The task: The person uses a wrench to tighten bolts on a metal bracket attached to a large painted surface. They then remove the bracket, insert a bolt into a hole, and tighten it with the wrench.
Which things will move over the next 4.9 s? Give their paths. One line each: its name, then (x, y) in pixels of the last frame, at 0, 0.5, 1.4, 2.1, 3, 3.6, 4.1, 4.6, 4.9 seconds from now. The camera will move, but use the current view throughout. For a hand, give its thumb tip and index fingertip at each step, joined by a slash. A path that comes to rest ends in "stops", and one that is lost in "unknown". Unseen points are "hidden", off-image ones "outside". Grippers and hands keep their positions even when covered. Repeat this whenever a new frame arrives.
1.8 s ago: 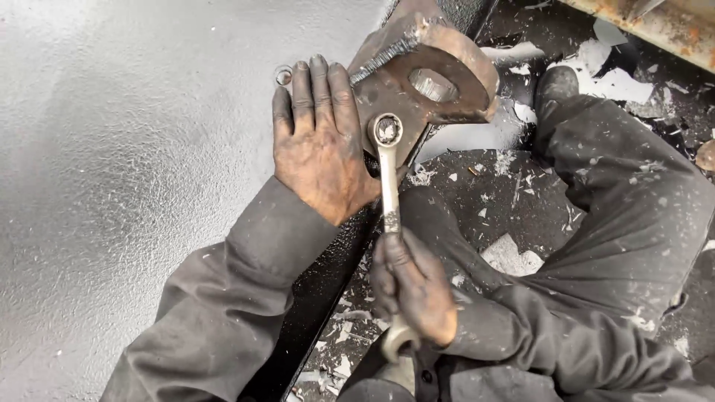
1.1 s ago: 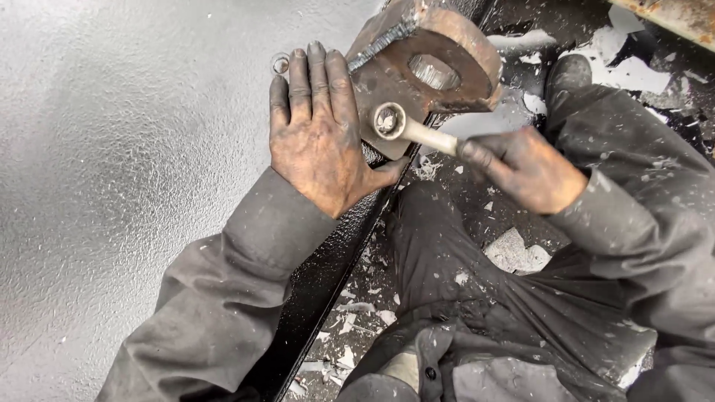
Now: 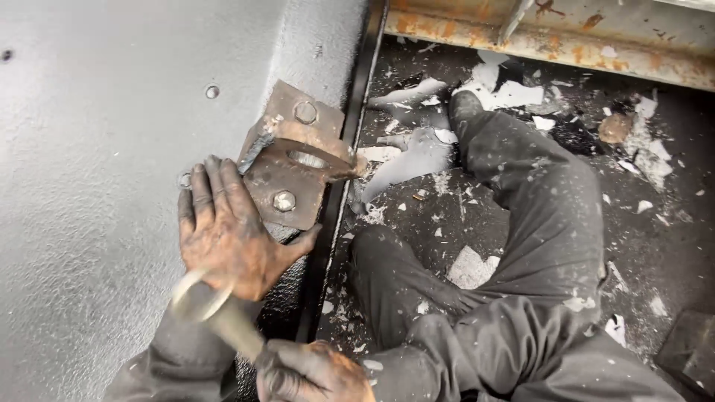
silver combination wrench: (263, 355) (367, 203) (292, 295) (374, 182) (326, 320) (369, 175) (287, 293) (367, 192) (362, 188)
left hand: (319, 222)/(224, 162) (313, 222)/(224, 158) (308, 211)/(221, 154) (313, 221)/(221, 158) stops
right hand: (280, 367)/(272, 375) (360, 202)/(386, 224) (290, 303)/(285, 322) (374, 184)/(399, 201) (333, 320)/(323, 328) (371, 181)/(394, 190) (281, 317)/(278, 333) (367, 196)/(390, 215) (356, 193)/(383, 211)

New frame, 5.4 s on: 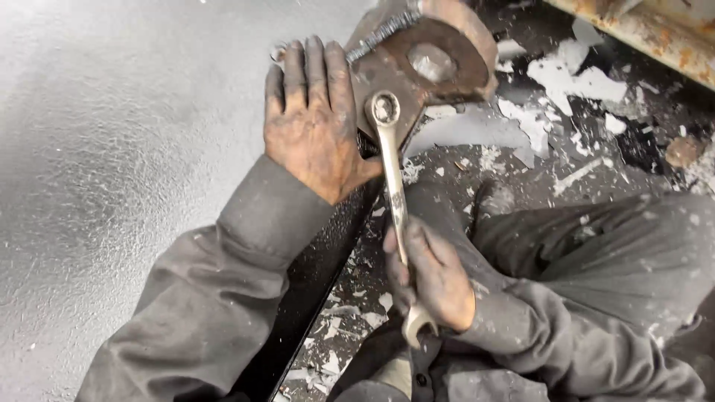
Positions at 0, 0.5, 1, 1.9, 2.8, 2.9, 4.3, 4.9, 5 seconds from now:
silver combination wrench: (400, 218) (445, 172) (429, 184) (452, 145) (409, 248) (432, 206) (445, 151) (373, 227) (391, 225)
left hand: (390, 154)/(327, 47) (385, 157)/(321, 58) (389, 156)/(324, 59) (393, 147)/(321, 48) (377, 143)/(319, 49) (383, 149)/(319, 56) (371, 146)/(316, 53) (344, 97)/(330, 45) (339, 97)/(325, 44)
right hand: (407, 230)/(384, 250) (452, 178)/(460, 209) (433, 183)/(437, 214) (461, 147)/(470, 177) (409, 252)/(401, 261) (435, 217)/(428, 233) (448, 153)/(462, 189) (376, 238)/(364, 250) (400, 225)/(395, 234)

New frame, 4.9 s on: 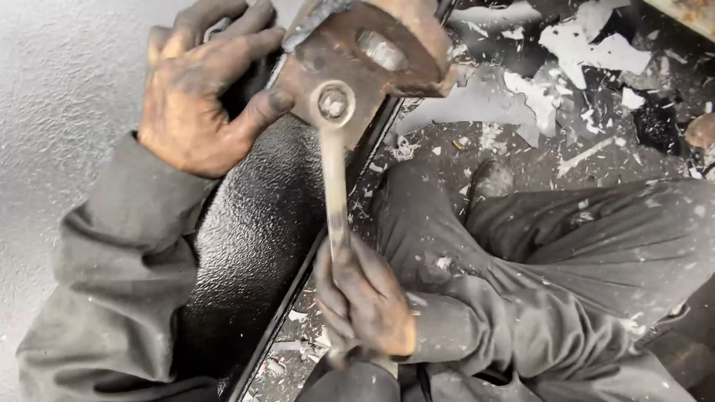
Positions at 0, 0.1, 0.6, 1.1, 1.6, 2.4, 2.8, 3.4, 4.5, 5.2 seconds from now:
silver combination wrench: (340, 232) (362, 228) (429, 142) (432, 134) (428, 164) (419, 163) (414, 156) (409, 161) (469, 39) (462, 20)
left hand: (297, 95)/(284, 31) (290, 96)/(279, 30) (330, 102)/(288, 33) (325, 107)/(282, 27) (330, 101)/(288, 19) (335, 97)/outside (341, 81)/outside (327, 77)/outside (363, 98)/(310, 29) (364, 80)/(317, 5)
right hand: (342, 243)/(328, 257) (372, 228)/(366, 238) (438, 140)/(457, 171) (469, 153)/(498, 161) (474, 194)/(492, 211) (453, 211)/(468, 212) (446, 188)/(467, 170) (435, 194)/(458, 209) (531, 15)/outside (531, 21)/(523, 9)

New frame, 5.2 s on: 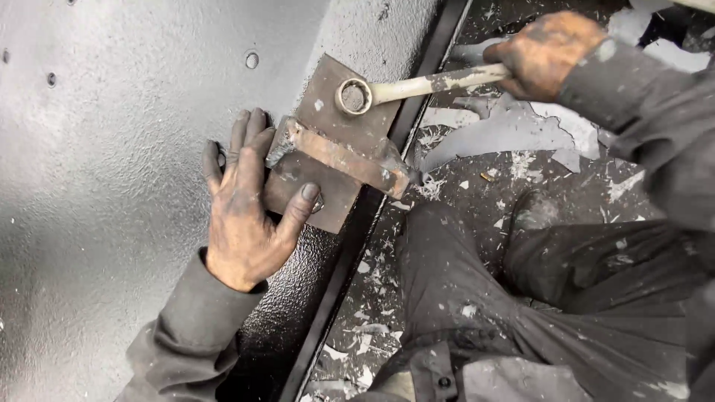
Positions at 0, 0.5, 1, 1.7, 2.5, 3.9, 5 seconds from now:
silver combination wrench: (441, 83) (443, 124) (444, 116) (446, 100) (447, 92) (443, 49) (426, 45)
left hand: (315, 188)/(275, 132) (321, 180)/(275, 121) (264, 259)/(214, 206) (235, 147)/(244, 108) (257, 146)/(272, 109) (335, 98)/(291, 75) (338, 99)/(295, 72)
right hand: (509, 76)/(500, 65) (492, 150)/(493, 144) (457, 248)/(445, 231) (494, 103)/(490, 108) (481, 94)/(483, 100) (466, 34)/(483, 29) outside

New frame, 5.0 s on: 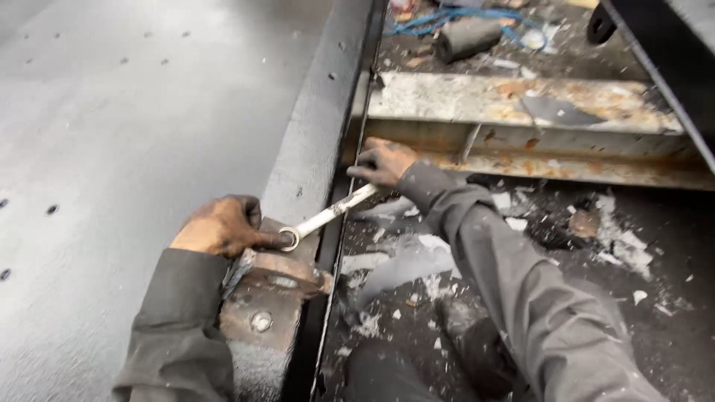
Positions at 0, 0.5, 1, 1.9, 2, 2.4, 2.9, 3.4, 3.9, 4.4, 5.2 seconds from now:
silver combination wrench: (341, 208) (343, 203) (350, 224) (352, 253) (350, 252) (352, 256) (353, 258) (360, 240) (336, 200) (338, 195) (369, 234)
left hand: (289, 244)/(255, 233) (288, 235)/(257, 228) (286, 230)/(254, 227) (279, 226)/(251, 218) (279, 227)/(252, 218) (286, 221)/(265, 212) (284, 221)/(281, 214) (285, 214)/(278, 212) (289, 234)/(271, 229) (288, 233)/(274, 226) (261, 195)/(250, 208)
right hand: (353, 171)/(365, 171) (365, 168)/(381, 183) (392, 209)/(401, 222) (393, 235)/(405, 253) (396, 236)/(408, 259) (393, 235)/(402, 256) (394, 237)/(404, 259) (396, 212)/(414, 237) (356, 159)/(374, 172) (364, 158)/(377, 169) (373, 178)/(381, 189)

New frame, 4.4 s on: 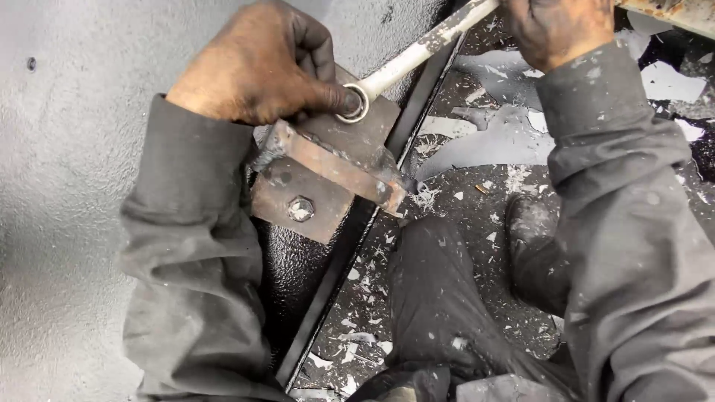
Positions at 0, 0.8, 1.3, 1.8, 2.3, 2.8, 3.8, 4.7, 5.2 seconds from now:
silver combination wrench: (436, 40) (457, 114) outside outside outside (117, 374) outside stops
left hand: (342, 112)/(322, 99) (307, 34)/(289, 55) (192, 365)/(219, 330) outside outside outside outside outside outside
right hand: outside/(521, 2) (509, 24)/(515, 53) outside outside outside (111, 343)/(100, 340) outside outside outside

